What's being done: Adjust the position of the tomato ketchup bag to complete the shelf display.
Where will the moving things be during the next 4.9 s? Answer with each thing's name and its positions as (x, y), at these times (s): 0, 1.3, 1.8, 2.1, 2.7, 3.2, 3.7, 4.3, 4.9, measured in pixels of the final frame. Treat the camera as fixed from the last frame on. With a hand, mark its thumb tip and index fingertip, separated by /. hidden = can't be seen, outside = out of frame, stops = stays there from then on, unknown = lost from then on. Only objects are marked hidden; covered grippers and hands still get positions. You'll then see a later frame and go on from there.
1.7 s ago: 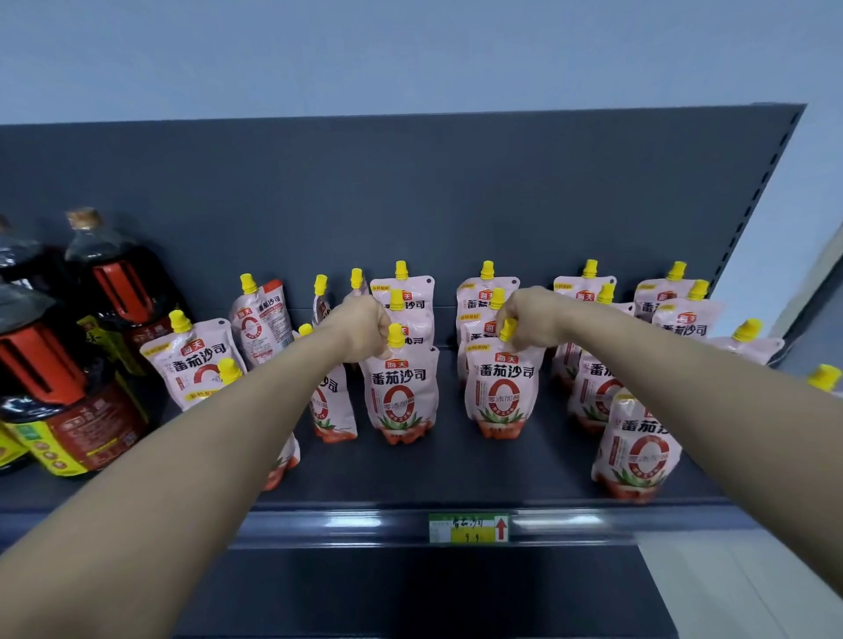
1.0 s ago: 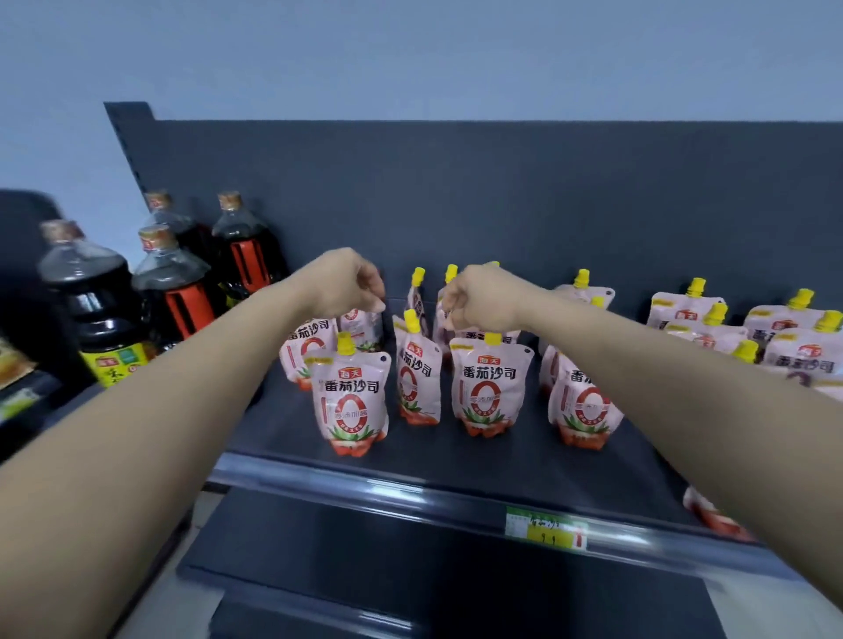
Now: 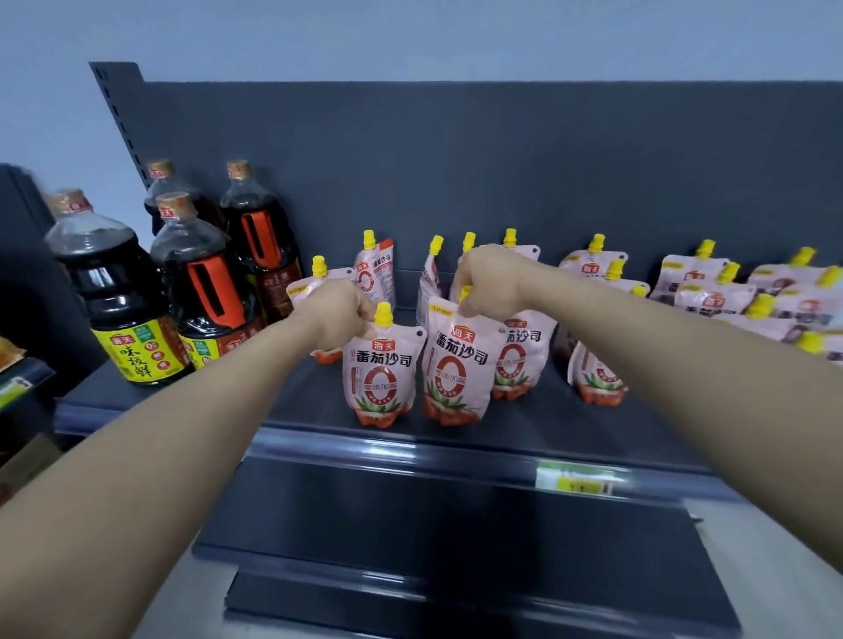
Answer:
pink ketchup pouch with yellow cap: (382, 373) (525, 395) stops
pink ketchup pouch with yellow cap: (458, 365) (641, 405) stops
pink ketchup pouch with yellow cap: (429, 283) (429, 283) (429, 283) (429, 283) (429, 283) (421, 285) (415, 280) (411, 281) (417, 277)
pink ketchup pouch with yellow cap: (466, 253) (466, 253) (466, 253) (466, 253) (466, 253) (466, 253) (455, 282) (437, 286) (437, 294)
left hand: (368, 331)/(368, 336) (514, 353)/(506, 356) (523, 355)/(521, 341) (539, 333)/(539, 308) (344, 260)/(338, 242) (441, 267)/(409, 265) (396, 255)/(396, 268) (393, 252)/(402, 256) (423, 275)/(413, 286)
right hand: (465, 304)/(476, 304) (665, 347)/(645, 340) (666, 357)/(636, 341) (633, 284)/(622, 292) (458, 235)/(453, 233) (472, 237)/(451, 225) (464, 255)/(460, 254) (433, 253)/(438, 259) (440, 249)/(436, 252)

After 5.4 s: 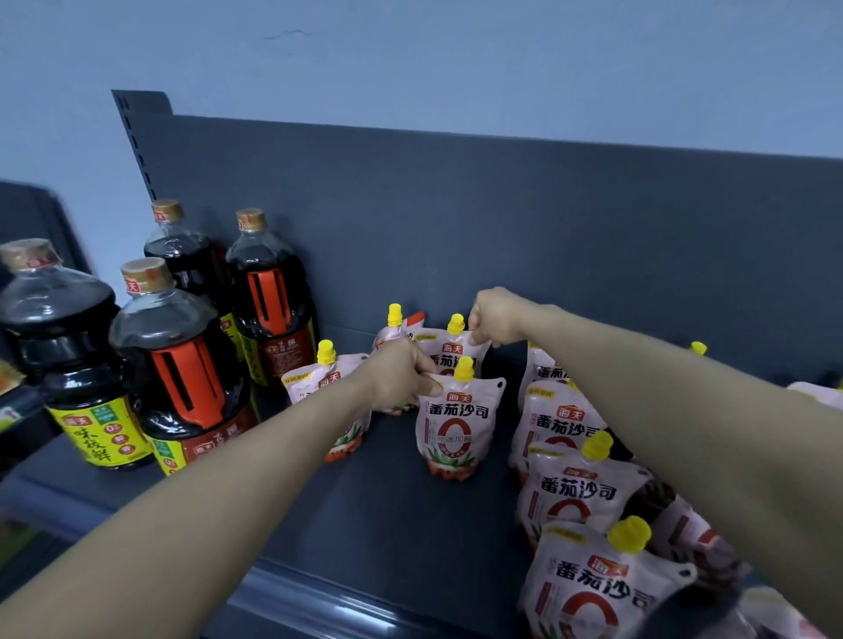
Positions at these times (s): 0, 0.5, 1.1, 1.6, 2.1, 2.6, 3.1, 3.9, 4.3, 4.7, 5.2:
pink ketchup pouch with yellow cap: (456, 424) (452, 425) (418, 411) stops
pink ketchup pouch with yellow cap: (394, 337) (394, 337) (392, 369) (381, 371) (372, 380) (365, 386) (358, 423) (442, 474) (455, 471) (459, 471) (421, 456)
pink ketchup pouch with yellow cap: (331, 402) (331, 402) (333, 404) (324, 420) (328, 421) (323, 429) (311, 446) (338, 480) (398, 520) (409, 540) (382, 536)
left hand: (439, 389)/(437, 393) (432, 386)/(430, 388) (326, 372)/(317, 342) (330, 368)/(319, 362) (314, 385)/(351, 347) (310, 399)/(321, 387) (297, 412)/(283, 417) (307, 449)/(311, 447) (373, 483)/(389, 480) (382, 502)/(389, 498) (362, 495)/(372, 494)
right hand: (473, 340)/(478, 339) (489, 338)/(495, 337) (401, 330)/(391, 304) (388, 321)/(391, 322) (368, 334)/(382, 324) (365, 345)/(369, 331) (358, 371)/(360, 358) (445, 406)/(435, 388) (451, 428)/(443, 411) (458, 420)/(482, 423) (426, 422)/(436, 416)

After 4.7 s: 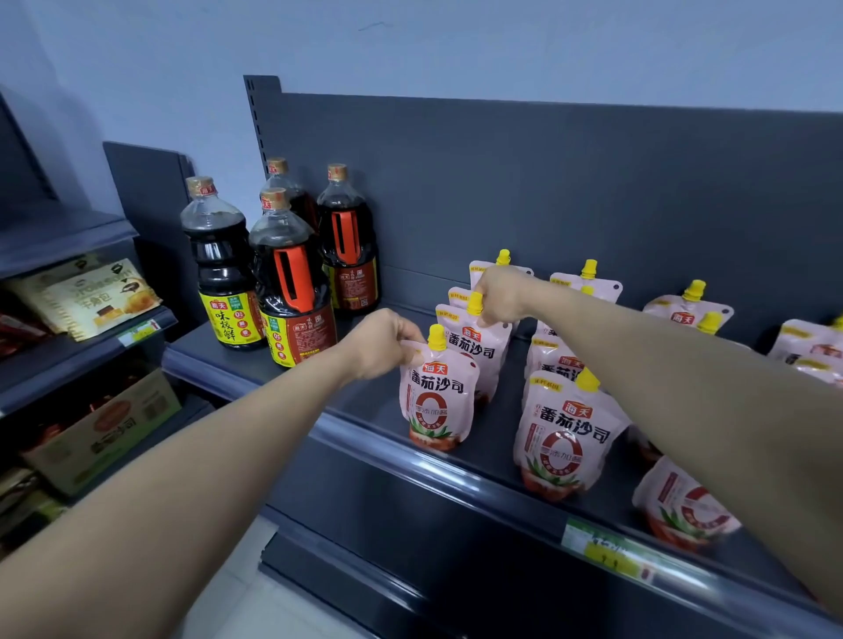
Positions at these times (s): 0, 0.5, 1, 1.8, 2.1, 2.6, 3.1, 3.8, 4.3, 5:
pink ketchup pouch with yellow cap: (495, 273) (495, 273) (495, 273) (487, 282) (494, 286) (488, 280) (475, 276) stops
pink ketchup pouch with yellow cap: (477, 349) (452, 342) (452, 338) (448, 332) (443, 330) (442, 331) (442, 331) (441, 325) (449, 334) (453, 330)
pink ketchup pouch with yellow cap: (437, 398) (418, 391) stops
left hand: (420, 360)/(425, 359) (406, 351)/(413, 353) (425, 319)/(431, 302) (429, 306)/(433, 308) (437, 311)/(434, 316) (418, 281)/(425, 285) (415, 280)/(420, 283) (441, 304)/(442, 305) (430, 307)/(436, 307) (427, 297)/(438, 289)
right hand: (480, 318)/(497, 314) (456, 319)/(464, 313) (496, 285)/(510, 282) (471, 291)/(486, 290) (507, 252)/(510, 261) (493, 267)/(505, 263) (481, 268)/(488, 266) (471, 285)/(486, 282) (479, 283)/(488, 288) (509, 252)/(509, 259)

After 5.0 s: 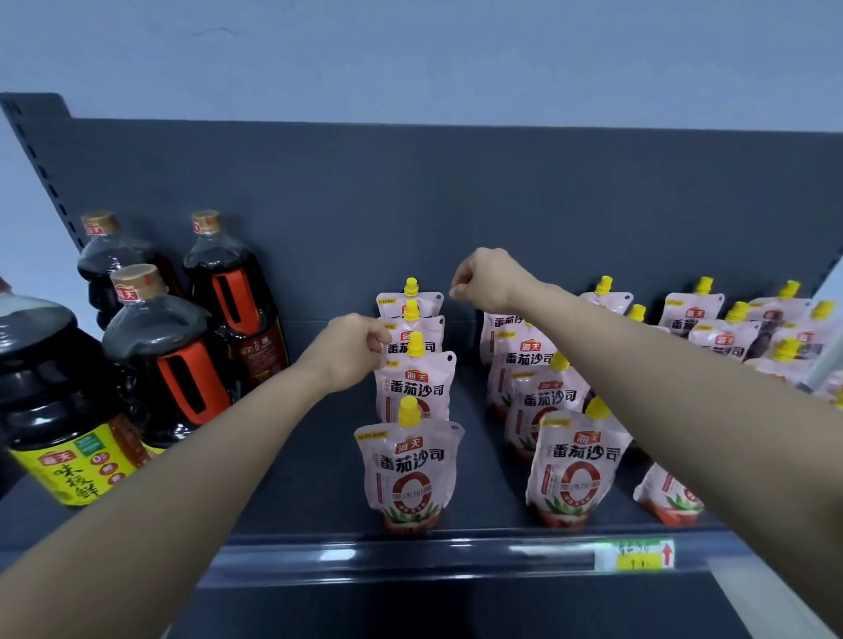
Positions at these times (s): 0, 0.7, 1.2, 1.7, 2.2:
pink ketchup pouch with yellow cap: (540, 406) (540, 406) (540, 406) (553, 395) (548, 390)
left hand: (383, 357)/(389, 344) (402, 444)/(406, 434) (520, 402)/(517, 376) (551, 428)/(547, 443) (555, 430)/(546, 432)
right hand: (457, 287)/(455, 293) (503, 325)/(503, 326) (564, 348)/(568, 340) (574, 377)/(569, 372) (571, 380)/(570, 376)

